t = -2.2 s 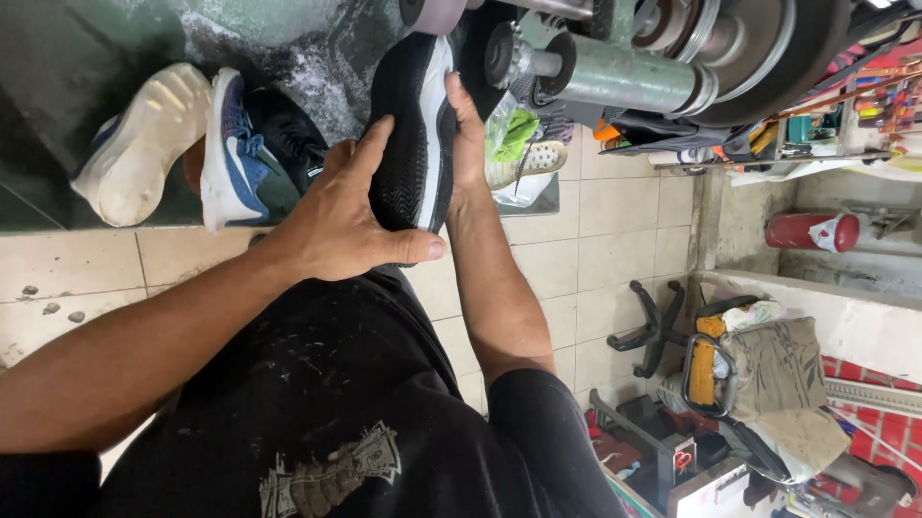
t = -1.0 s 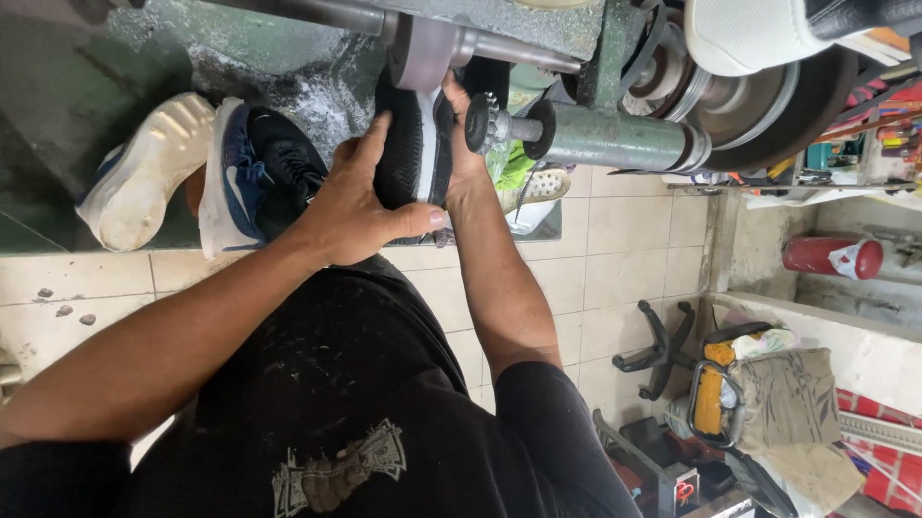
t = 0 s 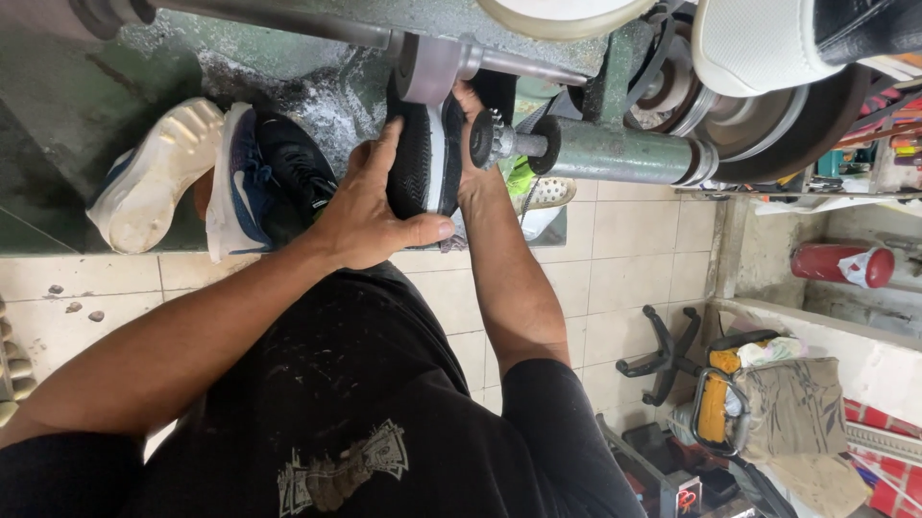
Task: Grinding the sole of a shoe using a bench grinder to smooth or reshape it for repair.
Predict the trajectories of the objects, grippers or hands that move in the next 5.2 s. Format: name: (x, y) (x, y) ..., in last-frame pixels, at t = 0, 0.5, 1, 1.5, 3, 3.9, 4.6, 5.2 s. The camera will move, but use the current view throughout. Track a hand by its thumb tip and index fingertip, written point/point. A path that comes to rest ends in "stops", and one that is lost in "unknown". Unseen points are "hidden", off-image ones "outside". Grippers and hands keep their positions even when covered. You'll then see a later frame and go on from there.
black sneaker with white midsole: (425, 144) (414, 166) (405, 189) (411, 160) (423, 141) (416, 150) (419, 138) (422, 143)
left hand: (455, 233)/(397, 117) (451, 265)/(387, 147) (442, 307)/(379, 176) (446, 265)/(382, 145) (444, 221)/(397, 104) (453, 246)/(384, 130) (447, 227)/(393, 107) (443, 223)/(402, 96)
right hand: (457, 73)/(413, 89) (442, 104)/(405, 116) (433, 142)/(402, 151) (435, 101)/(408, 110) (448, 74)/(434, 78) (470, 150)/(455, 153) (477, 170)/(461, 174) (483, 176)/(466, 179)

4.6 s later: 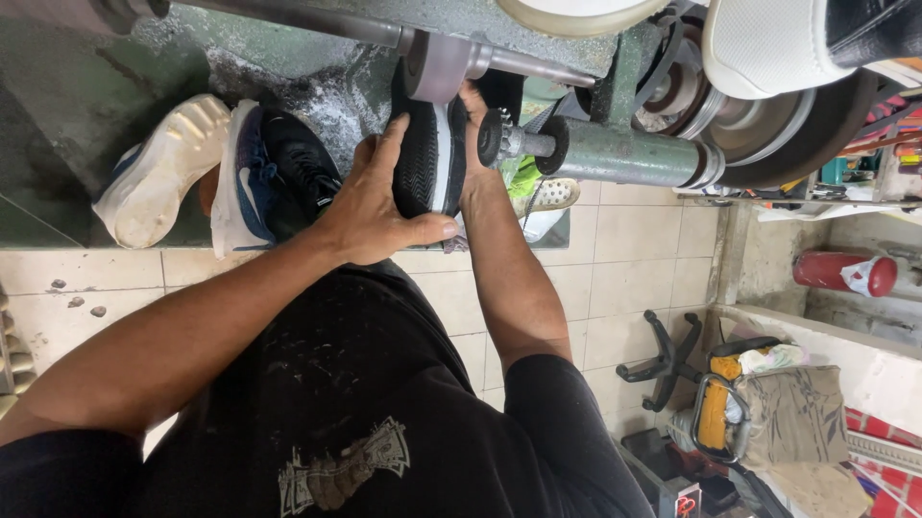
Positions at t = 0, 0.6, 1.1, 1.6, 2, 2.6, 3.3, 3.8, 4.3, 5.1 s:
black sneaker with white midsole: (429, 144) (431, 149) (429, 138) (428, 141) (430, 137) (396, 143) (427, 160) (434, 154) (432, 150) (430, 144)
left hand: (457, 234)/(404, 114) (453, 229)/(414, 103) (452, 212)/(409, 101) (454, 217)/(407, 103) (460, 199)/(409, 98) (413, 203)/(373, 124) (445, 260)/(404, 123) (460, 248)/(415, 111) (446, 235)/(413, 110) (450, 214)/(414, 104)
right hand: (485, 176)/(469, 180) (490, 182)/(474, 185) (485, 184)/(467, 188) (450, 104)/(431, 111) (442, 79)/(420, 86) (386, 209)/(419, 143) (436, 209)/(458, 148) (444, 190)/(467, 137) (446, 167)/(457, 129) (427, 161)/(444, 112)

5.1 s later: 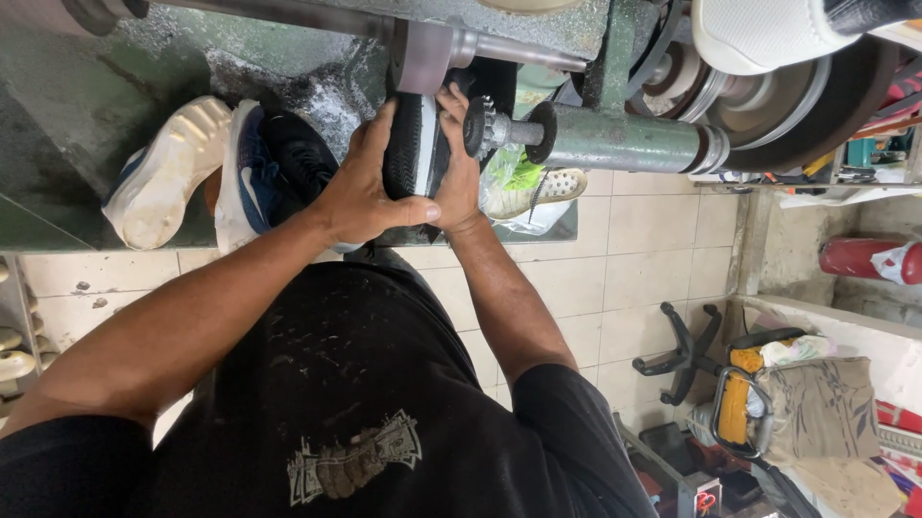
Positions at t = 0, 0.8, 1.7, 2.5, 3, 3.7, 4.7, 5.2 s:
black sneaker with white midsole: (413, 138) (414, 145) (414, 134) (409, 119) (408, 121) (411, 147) (417, 145) (418, 142)
left hand: (433, 209)/(396, 98) (434, 226)/(398, 106) (435, 194)/(396, 96) (436, 160)/(415, 113) (430, 166)/(413, 111) (441, 238)/(389, 107) (436, 227)/(400, 106) (437, 217)/(397, 104)
right hand: (412, 156)/(428, 106) (439, 148)/(436, 113) (400, 166)/(434, 106) (390, 149)/(427, 96) (391, 152)/(428, 99) (407, 197)/(438, 130) (422, 168)/(442, 121) (433, 149)/(439, 113)

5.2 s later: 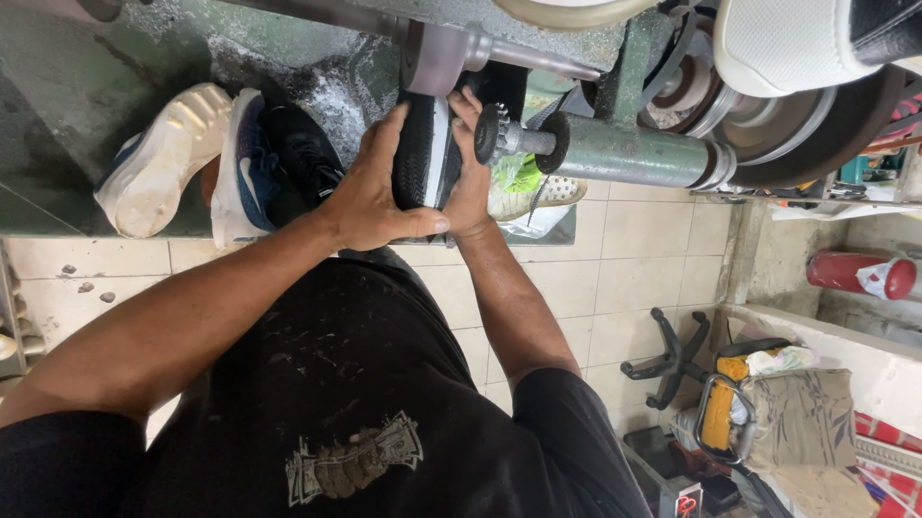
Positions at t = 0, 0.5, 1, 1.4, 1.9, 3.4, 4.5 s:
black sneaker with white midsole: (425, 144) (422, 139) (418, 133) (417, 124) (414, 110) (416, 131) (398, 161)
left hand: (441, 221)/(405, 104) (440, 204)/(418, 97) (441, 195)/(412, 98) (446, 177)/(432, 108) (445, 148)/(440, 125) (438, 190)/(408, 100) (427, 252)/(384, 139)
right hand: (440, 152)/(448, 116) (416, 188)/(442, 111) (394, 154)/(439, 105) (394, 158)/(432, 105) (381, 152)/(420, 97) (392, 152)/(436, 104) (378, 237)/(431, 153)

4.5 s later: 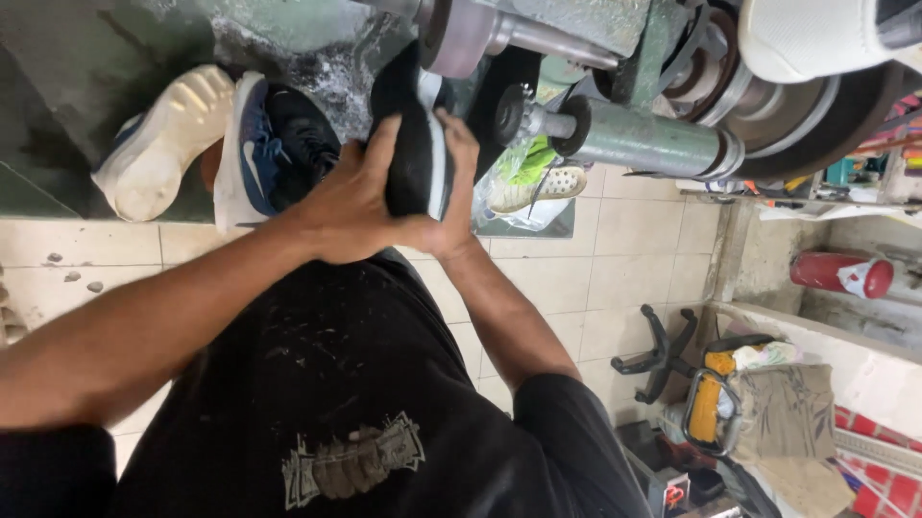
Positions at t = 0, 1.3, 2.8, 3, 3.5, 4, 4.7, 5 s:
black sneaker with white midsole: (415, 137) (552, 453) (601, 328) (638, 301) (742, 288) (777, 195) (820, 175) (781, 195)
left hand: (448, 225)/(401, 114) (486, 480)/(504, 439) (593, 395)/(579, 369) (587, 380)/(607, 324) (714, 309)/(720, 265) (784, 261)/(760, 198) (846, 239)/(791, 174) (835, 243)/(764, 190)
right hand: (391, 214)/(446, 130) (597, 473)/(633, 461) (615, 355)/(607, 318) (644, 347)/(647, 303) (801, 266)/(808, 238) (808, 173)/(782, 153) (834, 134)/(824, 131) (788, 154)/(773, 153)

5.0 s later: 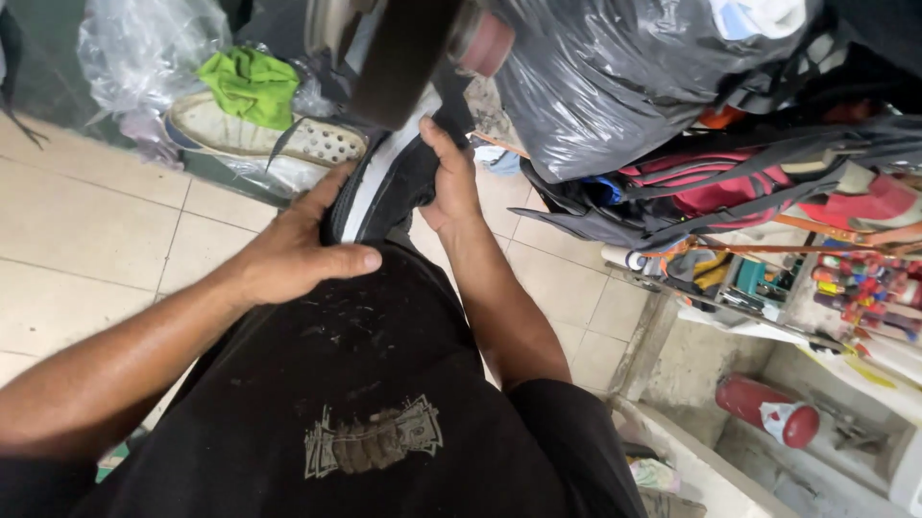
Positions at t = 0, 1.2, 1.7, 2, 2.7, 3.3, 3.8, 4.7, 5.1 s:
black sneaker with white midsole: (386, 170) (444, 157) (478, 132) (478, 124) (477, 129) (476, 125) (477, 121) (469, 144) (476, 128)
left hand: (397, 255)/(365, 157) (438, 272)/(408, 143) (471, 243)/(437, 115) (474, 235)/(438, 109) (474, 237)/(437, 109) (473, 235)/(437, 106) (471, 227)/(440, 103) (468, 255)/(432, 123) (471, 236)/(435, 112)
right hand: (414, 113)/(425, 121) (476, 101)/(488, 109) (519, 77)/(502, 72) (518, 69)/(500, 58) (517, 71)/(489, 59) (516, 66)/(492, 50) (519, 63)/(502, 50) (514, 83)/(488, 68) (518, 71)/(497, 54)

